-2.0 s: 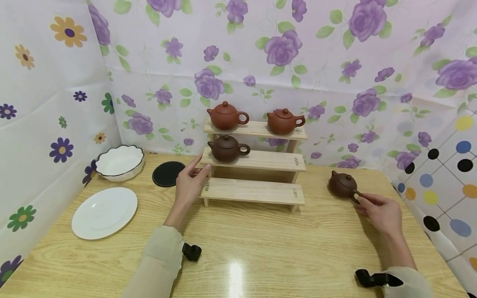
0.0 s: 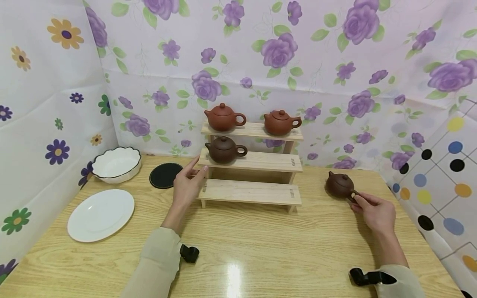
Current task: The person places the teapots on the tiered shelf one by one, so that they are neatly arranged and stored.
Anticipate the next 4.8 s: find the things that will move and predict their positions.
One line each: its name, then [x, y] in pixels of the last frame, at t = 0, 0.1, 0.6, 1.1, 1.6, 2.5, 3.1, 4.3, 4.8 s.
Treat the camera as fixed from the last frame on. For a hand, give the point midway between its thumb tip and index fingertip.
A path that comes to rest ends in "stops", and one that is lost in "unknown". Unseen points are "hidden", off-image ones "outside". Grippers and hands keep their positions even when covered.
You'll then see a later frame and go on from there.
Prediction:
dark brown clay teapot: [339, 185] [340, 185] [339, 181] [336, 174] [331, 169] [317, 160] [298, 154] [284, 153] [280, 154]
right hand: [349, 193] [350, 193] [348, 189] [348, 181] [346, 174] [332, 164] [313, 155] [299, 152] [296, 153]

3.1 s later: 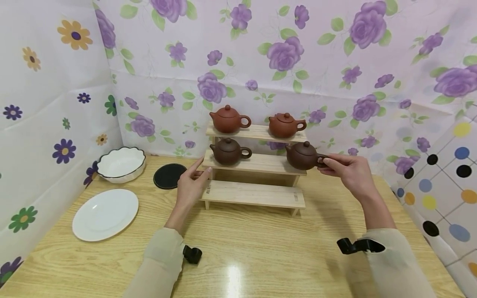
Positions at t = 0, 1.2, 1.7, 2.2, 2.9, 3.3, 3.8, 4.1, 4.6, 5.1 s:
dark brown clay teapot: [303, 156] [288, 155] [284, 156] stops
left hand: [206, 161] [206, 161] [206, 161] [206, 161] [206, 161] [206, 161] [206, 162] [204, 160] [181, 154] [177, 158]
right hand: [317, 158] [304, 155] [301, 156] [299, 155] [300, 156] [299, 156] [303, 156] [327, 153] [348, 155] [338, 165]

